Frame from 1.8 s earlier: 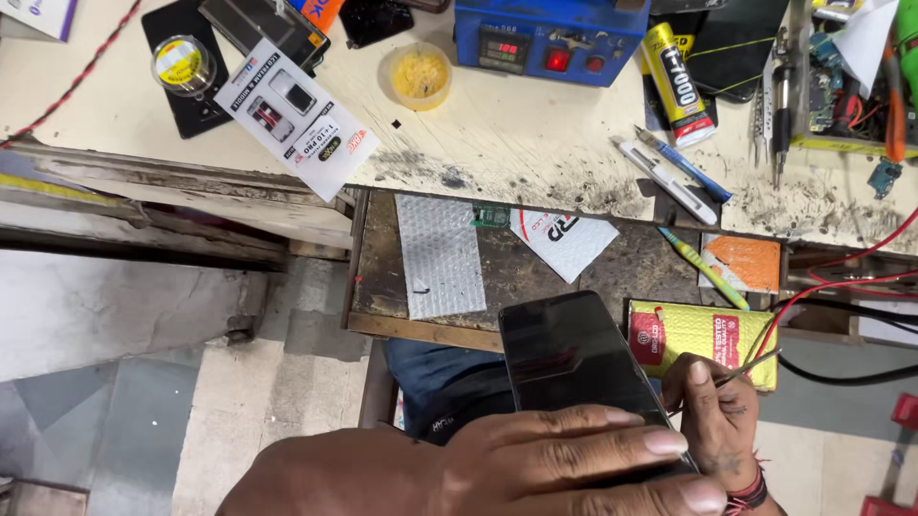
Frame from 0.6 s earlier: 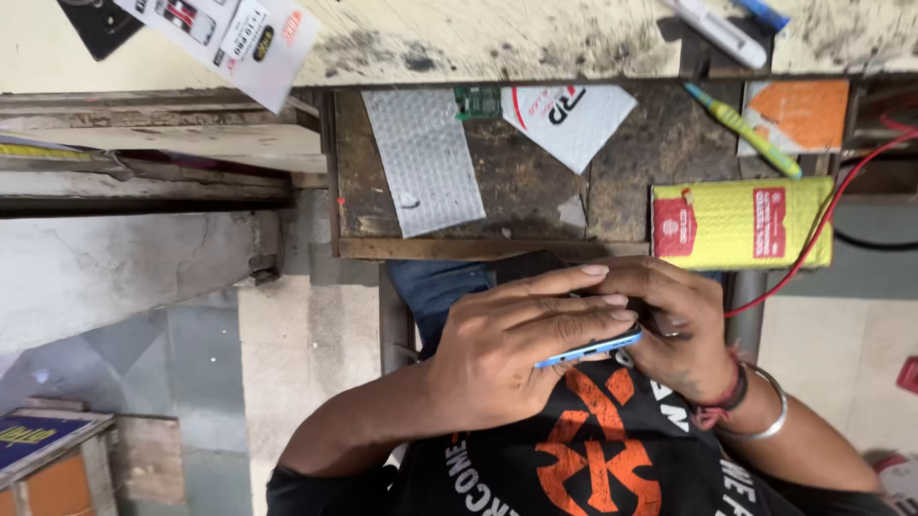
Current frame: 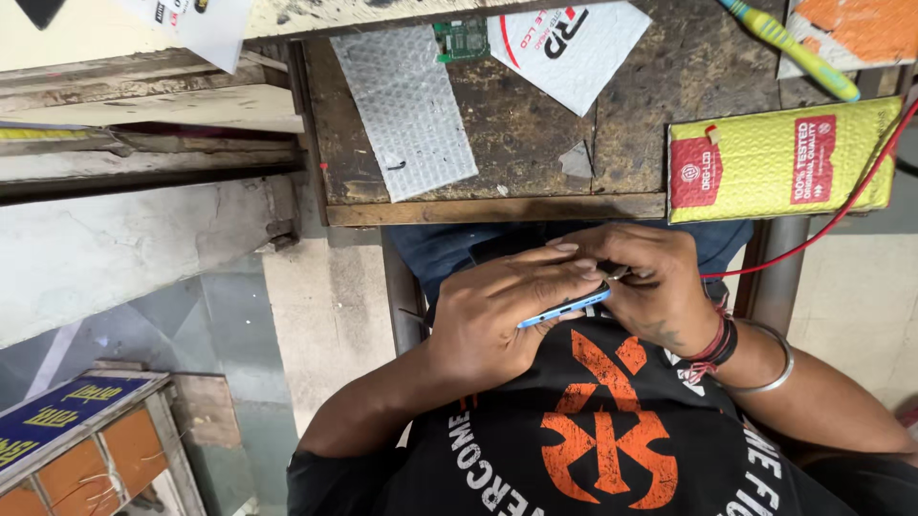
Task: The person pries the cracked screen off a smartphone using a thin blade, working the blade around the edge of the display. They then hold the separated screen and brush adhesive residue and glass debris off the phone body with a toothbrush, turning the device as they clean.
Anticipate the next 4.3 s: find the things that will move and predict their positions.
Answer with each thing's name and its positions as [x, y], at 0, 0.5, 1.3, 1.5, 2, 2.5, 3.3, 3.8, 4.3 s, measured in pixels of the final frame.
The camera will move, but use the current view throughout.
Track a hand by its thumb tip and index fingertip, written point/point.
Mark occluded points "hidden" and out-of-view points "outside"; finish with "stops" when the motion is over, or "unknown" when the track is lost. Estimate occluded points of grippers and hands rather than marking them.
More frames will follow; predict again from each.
blue smartphone: [565, 308] [588, 284] [602, 261] [605, 257] [608, 267] [597, 293] [600, 321] [615, 365] [626, 399]
metal tweezers: [617, 274] [626, 248] [632, 228] [631, 226] [646, 230] [668, 262] [692, 293] [718, 332] [802, 330]
left hand: [574, 307]/[594, 276] [601, 278]/[612, 246] [602, 254]/[629, 218] [602, 251]/[630, 213] [617, 252]/[637, 222] [623, 297]/[635, 262] [606, 318]/[641, 304] [633, 368]/[670, 357] [645, 405]/[666, 384]
right hand: [578, 268]/[569, 247] [589, 254]/[581, 224] [609, 246]/[592, 214] [607, 246]/[590, 216] [611, 236]/[605, 220] [625, 263]/[618, 248] [633, 292]/[634, 273] [648, 324]/[652, 308] [778, 334]/[733, 346]

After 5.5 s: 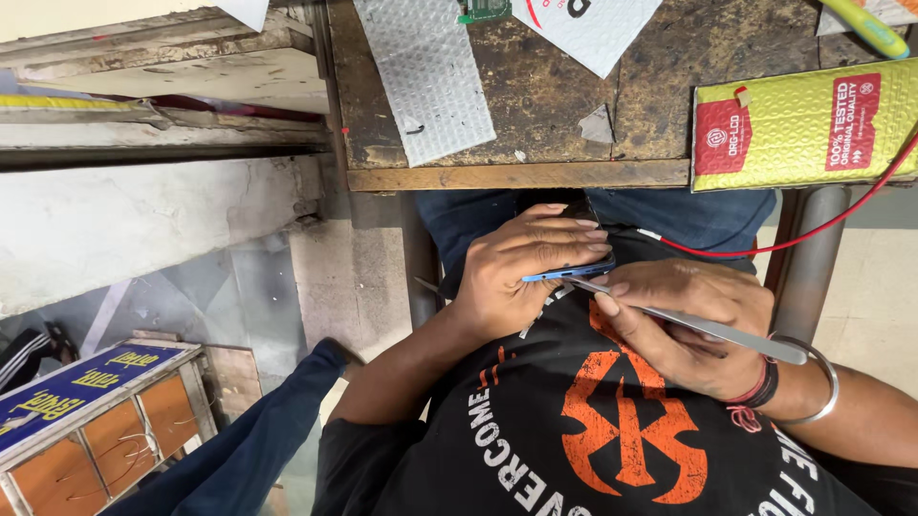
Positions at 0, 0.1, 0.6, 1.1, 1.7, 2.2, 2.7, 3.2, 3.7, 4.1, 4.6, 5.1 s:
blue smartphone: [569, 269] [571, 268] [574, 263] [587, 250] [601, 246] [601, 244] [601, 238] [607, 235] [613, 234] stops
metal tweezers: [686, 321] [684, 318] [676, 308] [685, 289] [692, 303] [693, 284] [704, 262] [714, 257] [722, 259] [726, 277] [727, 281] [719, 289]
left hand: [579, 272]/[596, 249] [580, 271]/[598, 248] [584, 266]/[600, 243] [600, 254]/[612, 230] [594, 245]/[626, 224] [600, 242]/[624, 222] [614, 235]/[625, 214] [622, 234]/[632, 208] [631, 235]/[643, 207] [633, 239]/[647, 213] [628, 238]/[643, 213] [626, 234]/[641, 212]
right hand: [605, 296]/[624, 288] [605, 297]/[621, 288] [602, 287]/[615, 279] [611, 270]/[628, 265] [621, 270]/[637, 266] [624, 260]/[633, 255] [626, 255]/[632, 246] [634, 251]/[642, 247] [641, 253]/[650, 249] [647, 262]/[658, 256] stops

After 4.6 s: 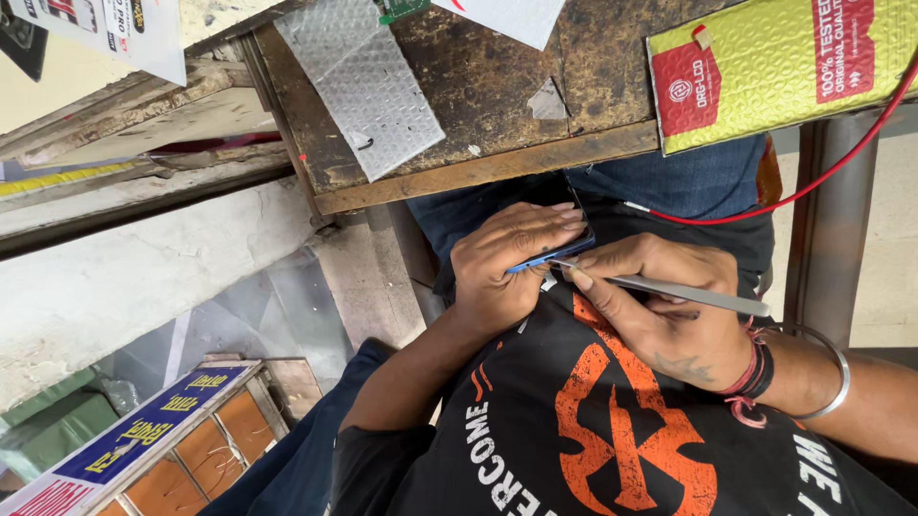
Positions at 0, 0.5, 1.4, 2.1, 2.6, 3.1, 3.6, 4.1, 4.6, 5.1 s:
metal tweezers: [663, 288] [651, 300] [628, 327] [577, 342] [647, 317] [667, 293] [646, 290] [600, 353] [654, 330] [630, 306]
left hand: [568, 248]/[575, 223] [567, 243]/[573, 221] [570, 250]/[582, 223] [579, 260]/[594, 226] [564, 250]/[581, 229] [563, 250]/[570, 221] [559, 250]/[574, 220] [571, 256]/[581, 229] [550, 253]/[571, 228] [555, 252]/[566, 225]
right hand: [581, 278]/[588, 270] [574, 278]/[582, 271] [574, 288]/[580, 277] [574, 313]/[583, 304] [578, 289]/[592, 286] [589, 279]/[609, 275] [575, 278]/[588, 272] [570, 299]/[576, 286] [583, 288]/[610, 292] [569, 275]/[579, 271]

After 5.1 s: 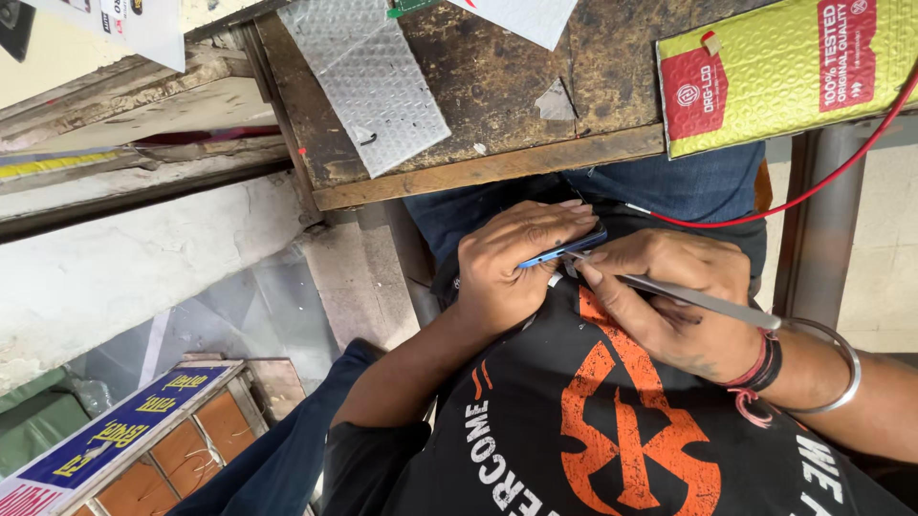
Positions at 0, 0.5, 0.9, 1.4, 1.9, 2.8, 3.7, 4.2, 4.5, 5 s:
blue smartphone: [565, 248] [559, 245] [561, 245] [569, 248] [563, 253] [516, 313] outside outside [332, 430] [399, 473]
metal tweezers: [677, 292] [667, 269] [676, 253] [685, 255] [683, 280] [714, 170] [614, 96] stops
red charging cable with white plug: [803, 198] [803, 198] [803, 198] [803, 198] [803, 198] [803, 198] [803, 198] [803, 198] [803, 198] outside
left hand: [571, 247]/[586, 219] [568, 239]/[579, 213] [580, 240]/[583, 214] [587, 247]/[591, 218] [576, 251]/[583, 221] [557, 357]/[584, 367] outside outside [295, 422]/[305, 361] [298, 482]/[461, 359]
right hand: [589, 269]/[599, 264] [580, 264]/[592, 260] [591, 258]/[599, 255] [605, 262]/[610, 260] [594, 273]/[603, 267] [678, 204]/[692, 173] [617, 307]/[609, 256] [613, 301]/[600, 254] [624, 319]/[618, 274] [743, 360]/[696, 329]

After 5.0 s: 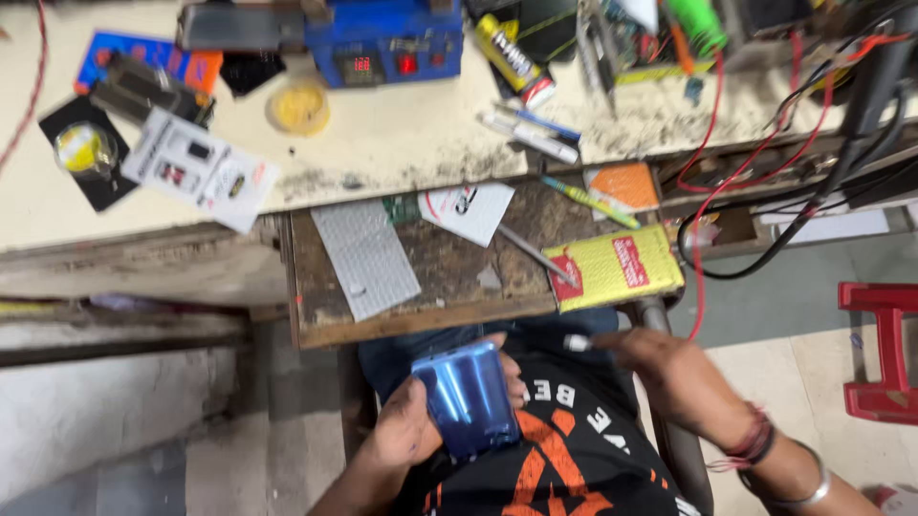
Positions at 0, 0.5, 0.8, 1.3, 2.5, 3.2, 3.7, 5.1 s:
blue smartphone: [466, 398] [501, 347] [505, 339] [474, 328] [497, 206] [448, 135] [458, 161] [449, 176]
red charging cable with white plug: [699, 222] [662, 235] [656, 240] [665, 241] [651, 199] [593, 172] [596, 200] [601, 220]
left hand: [417, 385]/[494, 337] [545, 406]/[517, 280] [534, 379]/[522, 271] [513, 374]/[531, 275] [485, 240]/[427, 164] [386, 81]/[470, 82] [400, 116]/[476, 111] [385, 144]/[472, 131]
right hand: [630, 364]/[603, 345] [591, 346]/[581, 328] [575, 337]/[568, 317] [573, 341]/[562, 319] [556, 252]/[547, 238] [495, 204]/[482, 185] [494, 221]/[488, 192] [480, 242]/[470, 226]

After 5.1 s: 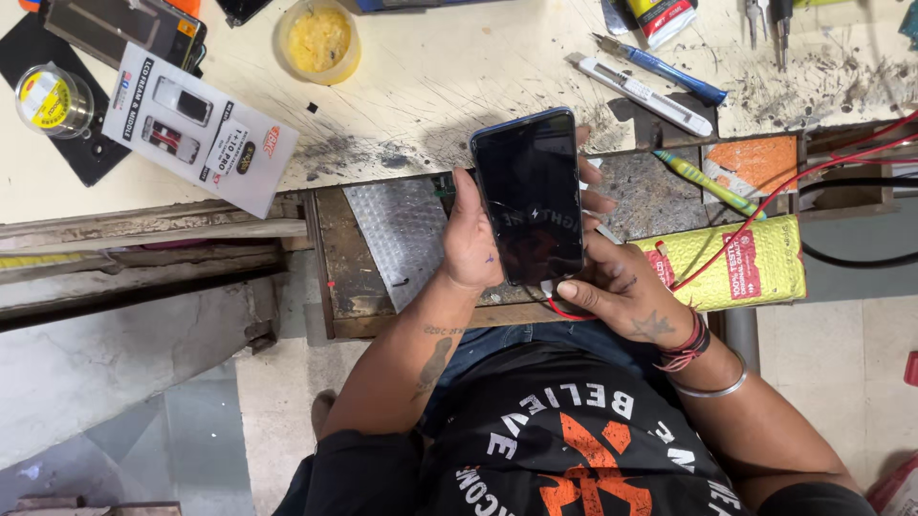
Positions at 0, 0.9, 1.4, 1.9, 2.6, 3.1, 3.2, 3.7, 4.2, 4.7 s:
blue smartphone: [531, 198] [552, 188] [549, 175] [533, 158] [504, 144] [495, 140] [493, 141] [486, 126] stops
red charging cable with white plug: [724, 247] [596, 263] [589, 251] [584, 239] [582, 258] [722, 191] stops
left hand: [449, 169]/[574, 138] [451, 188]/[559, 153] [447, 171]/[558, 135] [440, 179]/[557, 143] [444, 127]/[453, 100] [484, 158]/[405, 98] [497, 166]/[405, 98] [469, 221]/[424, 161] [223, 99]/[179, 69] [200, 86]/[171, 34]
right hand: [563, 284]/[548, 255] [574, 276]/[571, 254] [567, 254]/[553, 235] [566, 239]/[553, 214] [638, 276]/[643, 252] [699, 334]/[703, 316] [700, 337]/[704, 319] [698, 325]/[702, 307] [644, 287]/[648, 275] [674, 286]/[675, 270]

